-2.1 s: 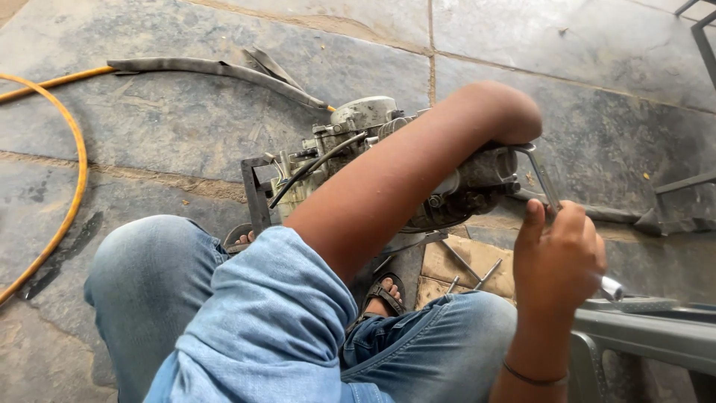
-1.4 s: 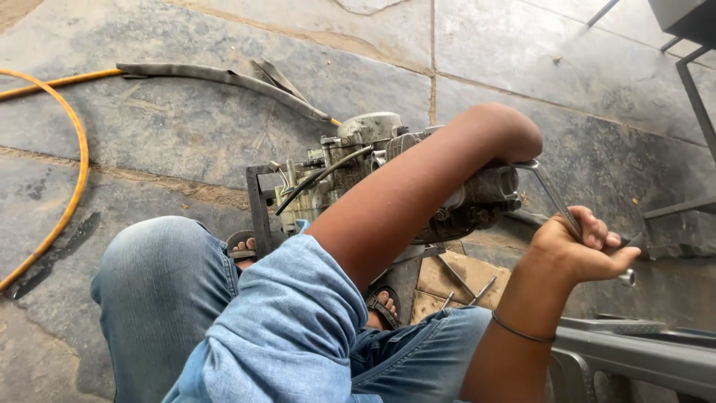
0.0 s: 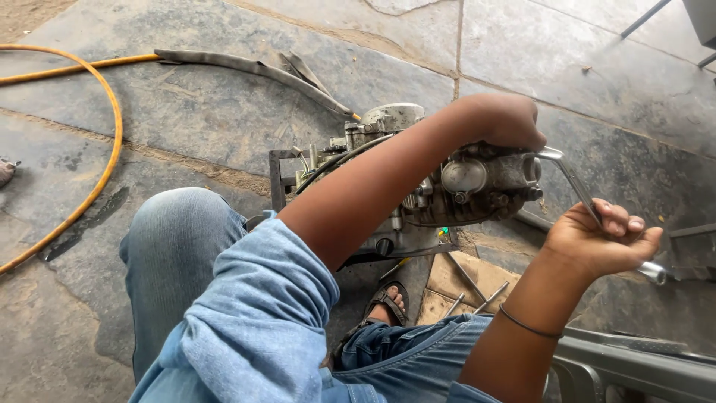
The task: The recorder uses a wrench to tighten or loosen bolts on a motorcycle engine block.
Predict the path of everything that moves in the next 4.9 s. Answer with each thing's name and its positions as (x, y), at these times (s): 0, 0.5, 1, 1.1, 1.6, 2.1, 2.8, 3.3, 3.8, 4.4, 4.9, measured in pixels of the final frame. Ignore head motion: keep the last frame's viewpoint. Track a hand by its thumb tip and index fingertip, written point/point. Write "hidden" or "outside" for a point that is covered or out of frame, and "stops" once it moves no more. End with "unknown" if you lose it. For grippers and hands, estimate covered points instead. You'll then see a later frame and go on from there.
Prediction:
silver offset ring wrench: (593, 210) (594, 211) (599, 189) (600, 197) (602, 162) (602, 155) (594, 133) (589, 150) (574, 134) (571, 138) (569, 141)
left hand: (535, 146)/(513, 146) (529, 140)/(514, 140) (533, 149)/(512, 151) (533, 149)/(513, 145) (539, 159)/(512, 143) (534, 151)/(510, 146) (531, 161)/(503, 156) (533, 157)/(512, 147) (533, 146)/(515, 130) (506, 146)/(485, 142) (548, 141)/(509, 139)
right hand: (665, 233)/(635, 230) (659, 237)/(565, 223) (625, 195)/(646, 179) (638, 195)/(649, 180) (691, 164)/(654, 145) (684, 162)/(649, 158) (624, 124)/(597, 137) (684, 187)/(631, 177) outside/(689, 158) (483, 103)/(483, 117) (598, 124)/(587, 133)

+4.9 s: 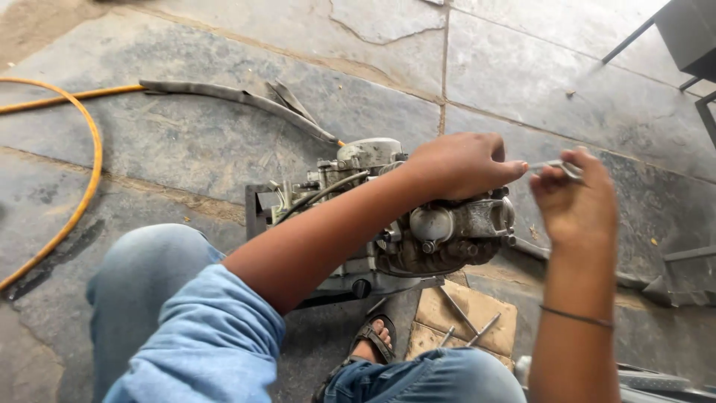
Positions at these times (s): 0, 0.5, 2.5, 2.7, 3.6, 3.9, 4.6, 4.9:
silver offset ring wrench: (554, 167) (577, 265) hidden hidden (529, 209) (540, 205) (560, 209) (583, 227)
left hand: (525, 171)/(490, 167) (520, 171)/(492, 166) (529, 178)/(519, 165) (549, 204)/(541, 192) (552, 169)/(500, 173) (551, 194)/(511, 173) (533, 186)/(523, 178) (529, 163)/(516, 165)
right hand: (580, 150)/(571, 158) (667, 226)/(645, 226) unknown

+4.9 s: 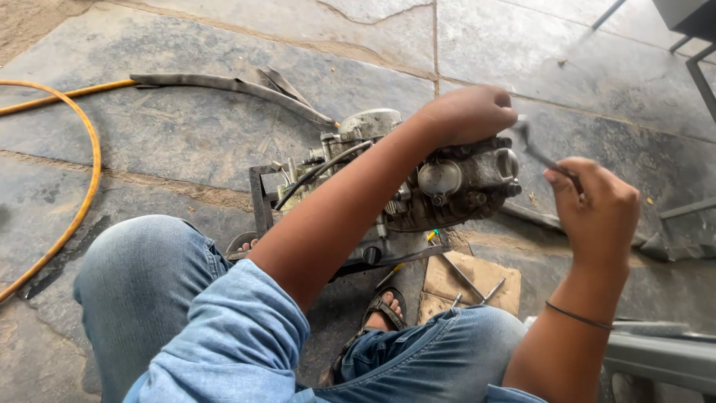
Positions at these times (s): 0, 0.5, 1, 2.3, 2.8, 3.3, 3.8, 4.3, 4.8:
silver offset ring wrench: (568, 176) (567, 185) (562, 200) (580, 201) (578, 195) (573, 193) (575, 172) (575, 173) (598, 193)
left hand: (513, 118)/(501, 124) (533, 106)/(511, 113) (522, 146)/(499, 123) (505, 152)/(481, 148) (504, 149)/(497, 138) (503, 146)/(499, 142) (507, 149)/(500, 145) (504, 143)/(499, 139) (501, 147)/(494, 149)
right hand: (540, 171)/(561, 173) (581, 162)/(562, 196) (557, 173)/(543, 200) (551, 141)/(545, 183) (554, 145)/(548, 177) (559, 143)/(553, 179) (551, 138)/(555, 165) (550, 136)/(559, 171) (616, 179)/(612, 210)

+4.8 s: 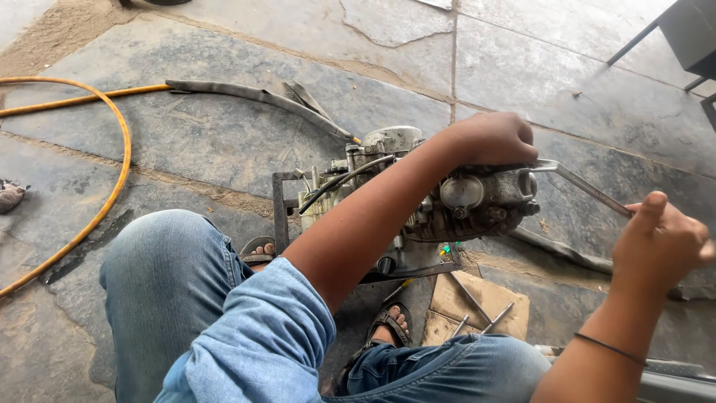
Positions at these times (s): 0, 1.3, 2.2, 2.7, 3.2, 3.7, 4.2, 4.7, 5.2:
silver offset ring wrench: (621, 209) (600, 201) (572, 243) (571, 251) (580, 253) (634, 212) (602, 219) (596, 219) hidden
left hand: (530, 158)/(521, 160) (530, 160)/(518, 157) (517, 156)/(506, 155) (515, 160)/(506, 155) (514, 163)/(506, 162) (520, 166)/(506, 167) (524, 160)/(508, 155) (531, 156)/(521, 153) (522, 156)/(505, 153)
right hand: (641, 196)/(634, 227) (685, 216)/(643, 216) (661, 292)/(629, 291) (667, 305)/(629, 298) (693, 309)/(643, 299) outside outside/(675, 254) outside/(651, 251) unknown

